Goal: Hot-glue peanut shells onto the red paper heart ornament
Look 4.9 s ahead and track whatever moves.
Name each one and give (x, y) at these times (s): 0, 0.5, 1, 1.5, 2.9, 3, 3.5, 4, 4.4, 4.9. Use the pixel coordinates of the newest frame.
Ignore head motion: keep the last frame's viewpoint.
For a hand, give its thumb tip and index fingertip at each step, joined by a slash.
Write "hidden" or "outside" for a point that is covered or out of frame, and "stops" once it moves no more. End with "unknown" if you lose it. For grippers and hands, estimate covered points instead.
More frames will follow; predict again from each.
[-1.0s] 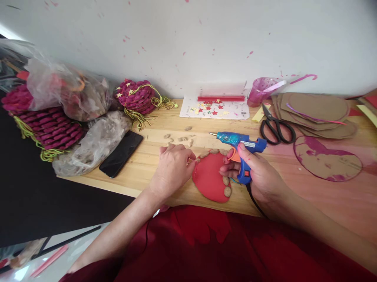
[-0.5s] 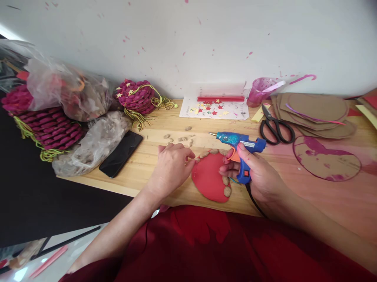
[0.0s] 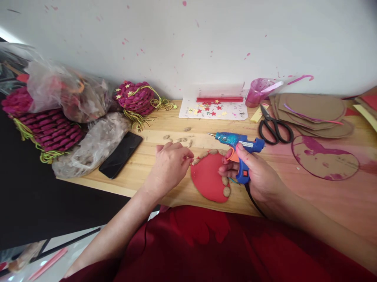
peanut shell half: (195, 161) (195, 161) (196, 161) (195, 160) (191, 160) (190, 162) (190, 162) (172, 162) (175, 174) (175, 174)
left hand: (189, 157)/(191, 160) (189, 160)/(198, 162) (189, 158)/(196, 161) (190, 159)/(196, 162) (175, 154)/(187, 159) (175, 154)/(186, 161) (184, 158)/(190, 160) (172, 163)/(175, 160) (152, 166)/(156, 167) (147, 161)/(140, 155)

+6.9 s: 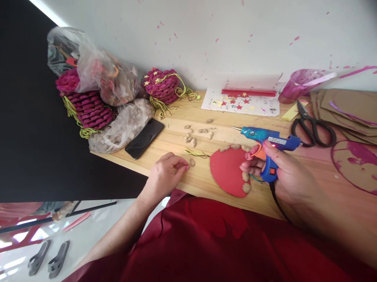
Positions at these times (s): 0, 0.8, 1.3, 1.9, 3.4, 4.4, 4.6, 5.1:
blue hot glue gun: (270, 142) (270, 142) (269, 142) (269, 142) (270, 142) (270, 142) (271, 142) (278, 149)
peanut shell half: (192, 162) (192, 161) (194, 159) (196, 160) (201, 161) (218, 153) (218, 152) (214, 144)
left hand: (185, 166)/(186, 166) (189, 161)/(188, 160) (192, 160)/(190, 159) (194, 157)/(191, 160) (195, 160)/(198, 162) (213, 153)/(212, 156) (213, 153)/(213, 156) (215, 143)/(209, 147)
right hand: (261, 143)/(255, 152) (264, 143)/(256, 152) (263, 143)/(255, 152) (263, 143)/(255, 152) (263, 142)/(256, 153) (263, 138)/(255, 152) (263, 138)/(255, 152) (268, 151)/(251, 164)

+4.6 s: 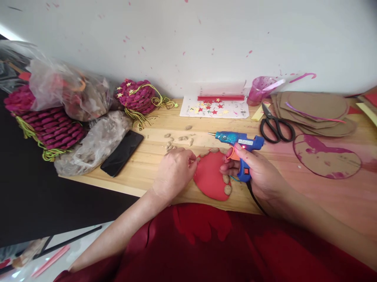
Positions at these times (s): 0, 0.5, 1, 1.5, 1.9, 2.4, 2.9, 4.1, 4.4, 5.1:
blue hot glue gun: (240, 144) (245, 151) (237, 159) (236, 159) (236, 158) (236, 158) (236, 158) (234, 162) stops
peanut shell half: (198, 158) (189, 153) (191, 154) (192, 154) (192, 155) (193, 155) (192, 154) (189, 149) stops
left hand: (193, 160)/(194, 162) (190, 152)/(187, 155) (191, 156)/(188, 158) (191, 155)/(190, 158) (192, 156)/(190, 157) (192, 156)/(190, 157) (191, 155)/(189, 156) (189, 152)/(186, 153) stops
right hand: (233, 141)/(229, 154) (236, 154)/(226, 167) (230, 166)/(225, 181) (228, 166)/(226, 179) (228, 165)/(227, 180) (228, 166)/(228, 180) (227, 165)/(228, 181) (224, 171)/(226, 181) stops

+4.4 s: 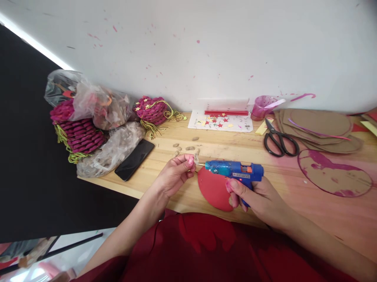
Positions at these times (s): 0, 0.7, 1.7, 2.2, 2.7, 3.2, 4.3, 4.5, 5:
blue hot glue gun: (237, 172) (237, 172) (244, 161) stops
peanut shell half: (196, 158) (195, 157) (181, 154) (193, 161) (204, 167) stops
left hand: (196, 161)/(193, 163) (194, 160)/(191, 164) (181, 156)/(180, 155) (194, 163)/(192, 163) (201, 171)/(203, 172) (198, 168)/(199, 171) (193, 164)/(195, 166) (194, 167)/(198, 168) (198, 168)/(201, 171)
right hand: (228, 180)/(231, 191) (228, 179)/(231, 192) (234, 163)/(231, 177) (233, 161)/(230, 170) stops

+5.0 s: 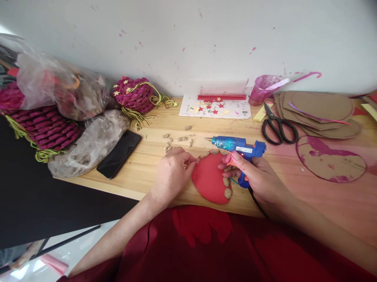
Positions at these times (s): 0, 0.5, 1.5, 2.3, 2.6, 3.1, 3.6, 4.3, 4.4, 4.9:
blue hot glue gun: (240, 150) (240, 150) (241, 148) (241, 149) (241, 148) (243, 148) (243, 146) (243, 146) (243, 146) (248, 144)
left hand: (192, 160)/(195, 164) (192, 161)/(194, 165) (172, 161)/(172, 158) (157, 178)/(168, 181) (139, 174)/(138, 174) (129, 165)/(123, 160) (160, 153)/(163, 150) (174, 151)/(177, 150) (175, 152)/(178, 153) (172, 153)/(174, 154)
right hand: (230, 151)/(226, 161) (230, 150)/(226, 161) (234, 149)/(227, 160) (235, 151)/(228, 160) (235, 151)/(228, 159) (234, 151)/(227, 159) (234, 149)/(228, 159) (235, 148)/(230, 159) (235, 147)/(230, 159) (239, 144)/(234, 156)

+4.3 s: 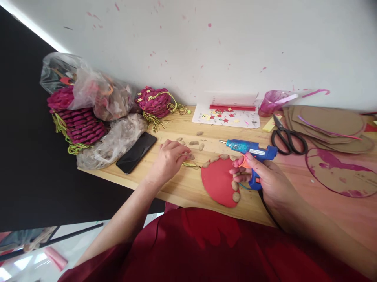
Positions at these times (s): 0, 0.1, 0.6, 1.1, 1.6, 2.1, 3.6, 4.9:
blue hot glue gun: (253, 152) (253, 152) (258, 151) (259, 149) (266, 146) (269, 146) (265, 149) (265, 151)
peanut shell half: (189, 155) (189, 156) (187, 156) (203, 188) (213, 197) (223, 194) (242, 196) (243, 197)
left hand: (186, 153)/(189, 153) (187, 155)/(190, 155) (184, 155)/(186, 156) (199, 187)/(203, 186) (207, 196)/(212, 195) (218, 193)/(221, 193) (238, 193)/(240, 192) (238, 196)/(240, 195)
right hand: (246, 153)/(240, 163) (246, 152)/(240, 163) (249, 150)/(244, 161) (250, 150)/(245, 162) (264, 146)/(250, 159) (264, 144)/(252, 159) (256, 146)/(248, 161) (257, 147)/(247, 164)

